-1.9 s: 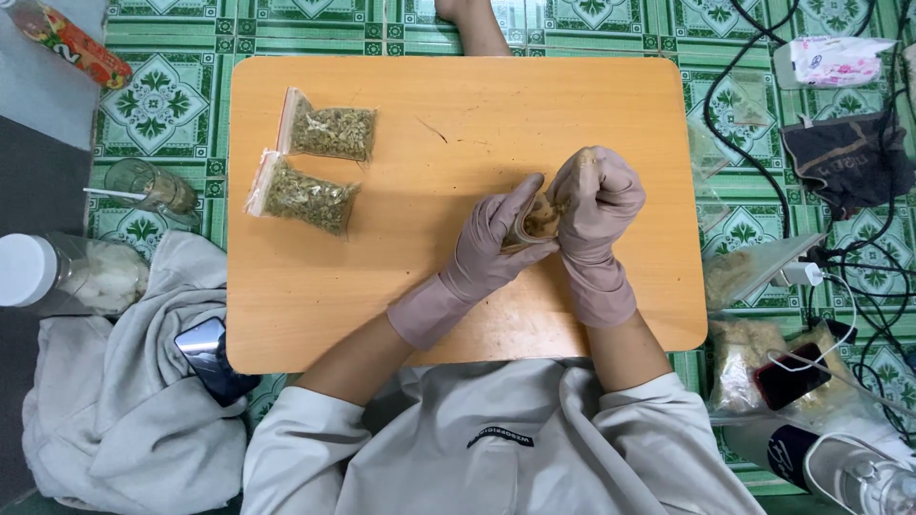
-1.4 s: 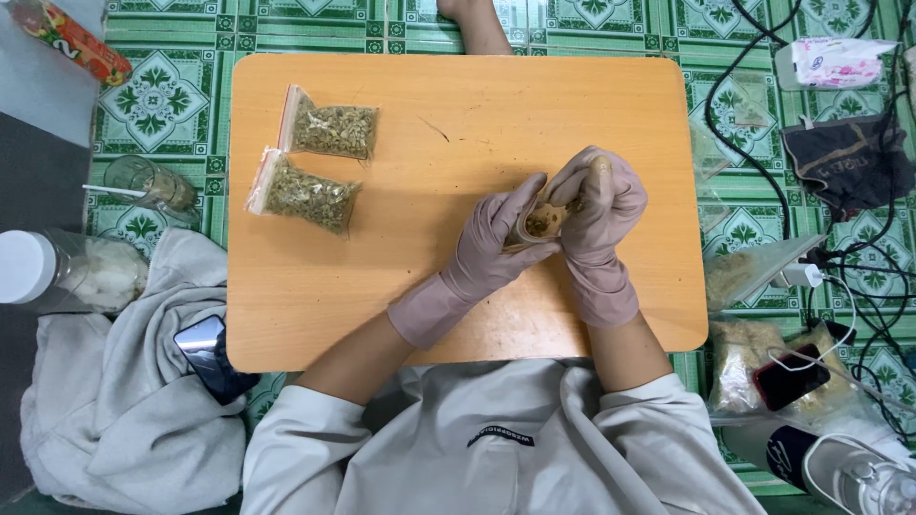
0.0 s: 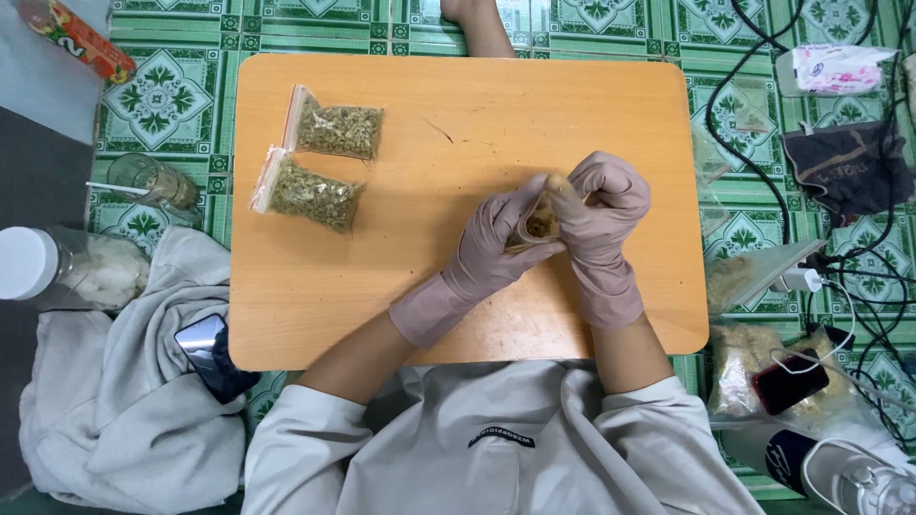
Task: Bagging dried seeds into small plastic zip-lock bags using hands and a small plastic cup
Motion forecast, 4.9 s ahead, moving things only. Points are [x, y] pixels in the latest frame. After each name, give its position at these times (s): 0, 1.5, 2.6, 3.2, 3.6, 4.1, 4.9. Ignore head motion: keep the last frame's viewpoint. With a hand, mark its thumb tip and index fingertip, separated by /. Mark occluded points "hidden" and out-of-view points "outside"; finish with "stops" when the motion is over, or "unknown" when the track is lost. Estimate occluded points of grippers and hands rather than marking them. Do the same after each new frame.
open zip-lock bag of dried seeds: [535, 225] [458, 173] [467, 183] [476, 188] [483, 194] [491, 209] [494, 209]
left hand: [556, 244]/[538, 176] [487, 180]/[451, 129] [496, 189]/[464, 138] [506, 197]/[475, 143] [509, 206]/[483, 152] [520, 219]/[493, 156] [518, 218]/[491, 159]
right hand: [547, 169]/[573, 203] [543, 209]/[519, 197] [551, 250]/[555, 218] [513, 240]/[509, 209] [519, 235]/[513, 221] [522, 201]/[513, 190] [526, 198]/[507, 191]

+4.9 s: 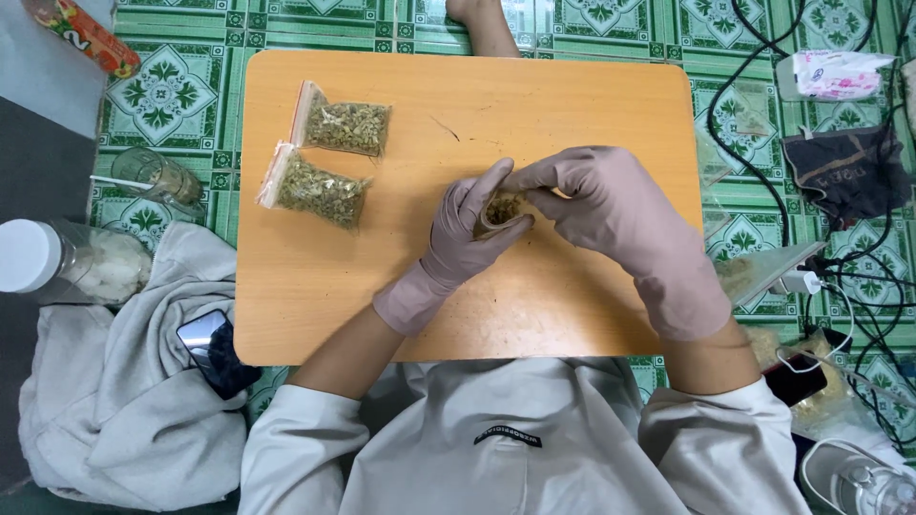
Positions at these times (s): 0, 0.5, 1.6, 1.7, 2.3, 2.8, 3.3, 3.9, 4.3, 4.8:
open zip-lock bag of dried seeds: [502, 210] [500, 209] [503, 205] [501, 207] [502, 201] [516, 152] [515, 151] [511, 149] [510, 148] [520, 152]
left hand: [525, 219]/[501, 160] [529, 220]/[503, 160] [531, 216]/[508, 159] [531, 218]/[509, 159] [528, 221]/[498, 147] [382, 124]/[438, 103] [524, 256]/[554, 252] [469, 266]/[498, 260] [464, 281]/[490, 270] [542, 302]/[556, 275]
right hand: [537, 199]/[518, 192] [534, 189]/[521, 171] [544, 208]/[555, 195] [537, 203]/[539, 190] [525, 207]/[509, 193] [542, 157]/[555, 152] [545, 154]/[551, 154] stops

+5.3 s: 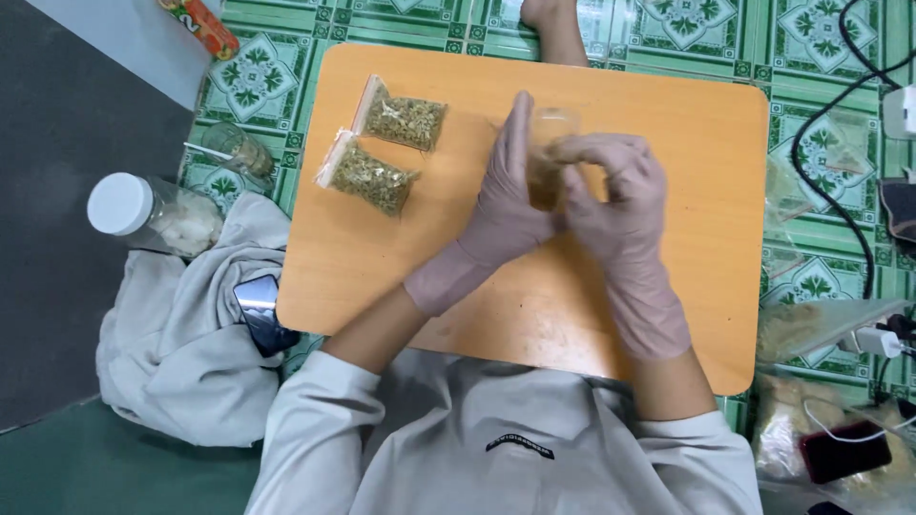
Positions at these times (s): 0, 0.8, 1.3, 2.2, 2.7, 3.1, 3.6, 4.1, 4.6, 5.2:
open zip-lock bag of dried seeds: [547, 157] [356, 116] [356, 114] [377, 118] [390, 117] [390, 118] [388, 115] [395, 117] [402, 119] [417, 126]
left hand: [578, 205]/[521, 98] [389, 97]/[332, 65] [384, 94]/[336, 65] [406, 106]/[355, 68] [422, 111]/[371, 70] [420, 111]/[372, 71] [418, 106]/[370, 67] [426, 107]/[375, 70] [432, 109]/[386, 71] [444, 119]/[403, 77]
right hand: [566, 165]/[561, 158] [450, 280]/[472, 214] [416, 236]/[424, 183] [419, 249]/[433, 199] [577, 167]/[585, 133] [500, 191]/[486, 174] [515, 178]/[527, 182] [531, 200]/[550, 171] [554, 162]/[562, 122] [568, 175]/[546, 175]

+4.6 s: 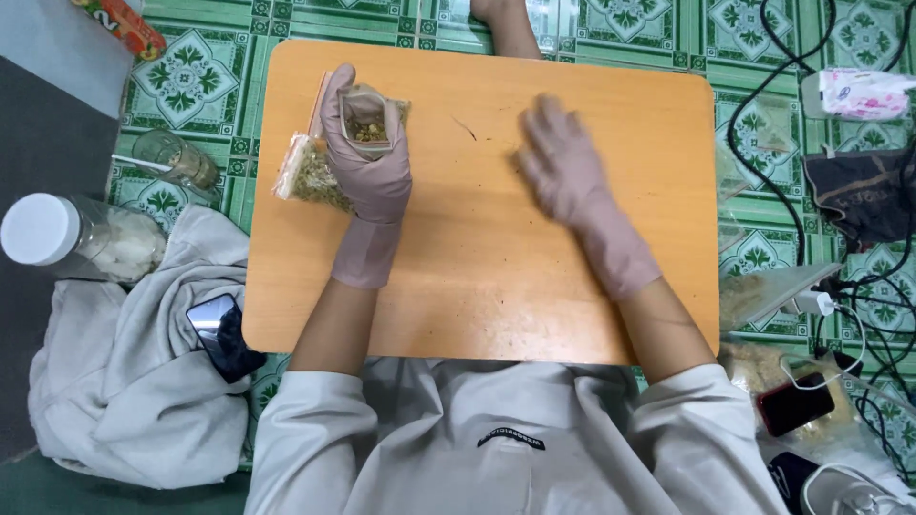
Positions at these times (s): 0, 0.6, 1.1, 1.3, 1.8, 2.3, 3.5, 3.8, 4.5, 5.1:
open zip-lock bag of dried seeds: [366, 122] [382, 128] [385, 130] [395, 131] [412, 138] [417, 137] [428, 140] [428, 140] [465, 164] [493, 188]
left hand: [398, 110]/[347, 71] [410, 120]/[366, 77] [413, 123]/[370, 81] [422, 126]/[378, 80] [435, 132]/[398, 88] [441, 133]/[407, 88] [450, 141]/[420, 94] [449, 140]/[419, 95] [495, 162]/[464, 115] [526, 190]/[504, 140]
right hand: [521, 159]/[527, 119] [538, 173]/[515, 173] [507, 181]/[499, 168] [596, 163]/[582, 157] [573, 171]/[553, 157] [570, 188]/[546, 174] [563, 190]/[547, 181] [549, 212]/[528, 212] [533, 230]/[529, 219] [535, 173]/[531, 156]

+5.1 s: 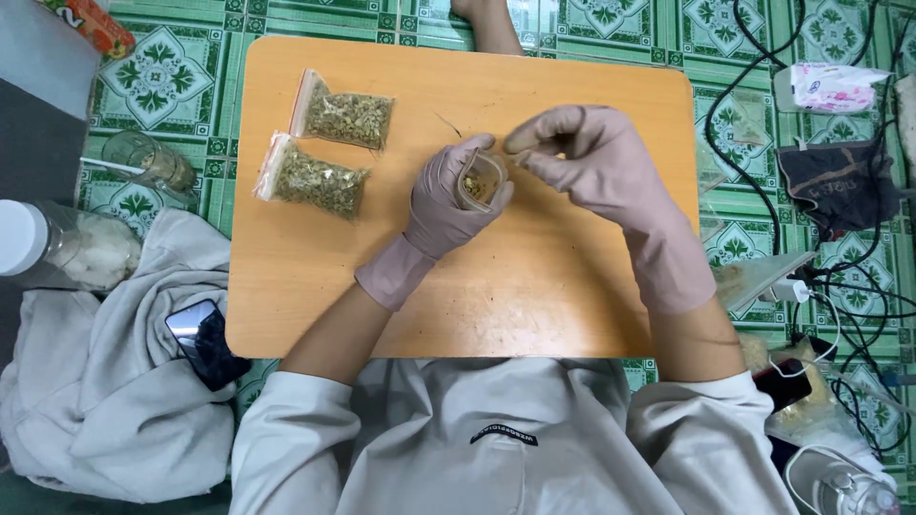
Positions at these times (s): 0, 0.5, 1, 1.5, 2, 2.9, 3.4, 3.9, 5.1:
open zip-lock bag of dried seeds: [479, 182] [480, 185] [480, 186] [476, 185] [432, 153] [430, 148] [434, 152] [435, 153] [445, 157]
left hand: [512, 184]/[489, 132] [511, 189]/[493, 139] [512, 185]/[494, 134] [516, 181]/[495, 138] [462, 141]/[432, 103] [458, 137]/[433, 99] [465, 142]/[441, 105] [469, 142]/[445, 105] [475, 151]/[454, 115]
right hand: [522, 166]/[518, 149] [503, 176]/[502, 171] [505, 172]/[496, 173] [500, 180]/[490, 173] [527, 125]/[509, 109] [542, 208]/[571, 154] [545, 177]/[525, 154] [546, 182]/[516, 166] [516, 225]/[510, 210]

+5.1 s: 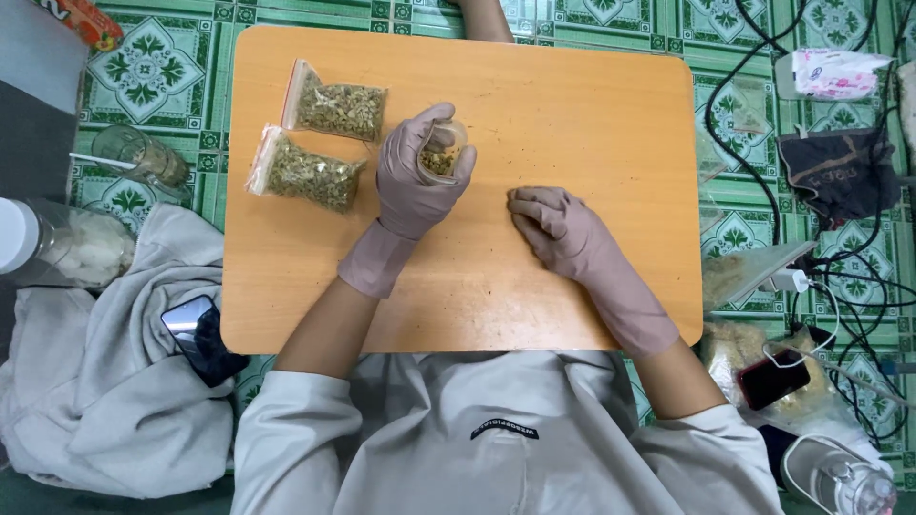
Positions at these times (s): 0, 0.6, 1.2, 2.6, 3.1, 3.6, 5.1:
open zip-lock bag of dried seeds: [441, 153] [473, 180] [485, 193] [432, 149] [439, 151] [440, 154] [432, 153]
left hand: [471, 146]/[449, 110] [504, 180]/[487, 133] [508, 193]/[498, 146] [457, 144]/[432, 103] [466, 142]/[447, 109] [466, 143]/[447, 110] [458, 142]/[442, 112]
right hand: [515, 221]/[508, 205] [532, 186]/[568, 192] [508, 182]/[499, 166] [480, 254]/[486, 216] [492, 248]/[486, 226] [500, 237]/[497, 229] [519, 262]/[530, 210]

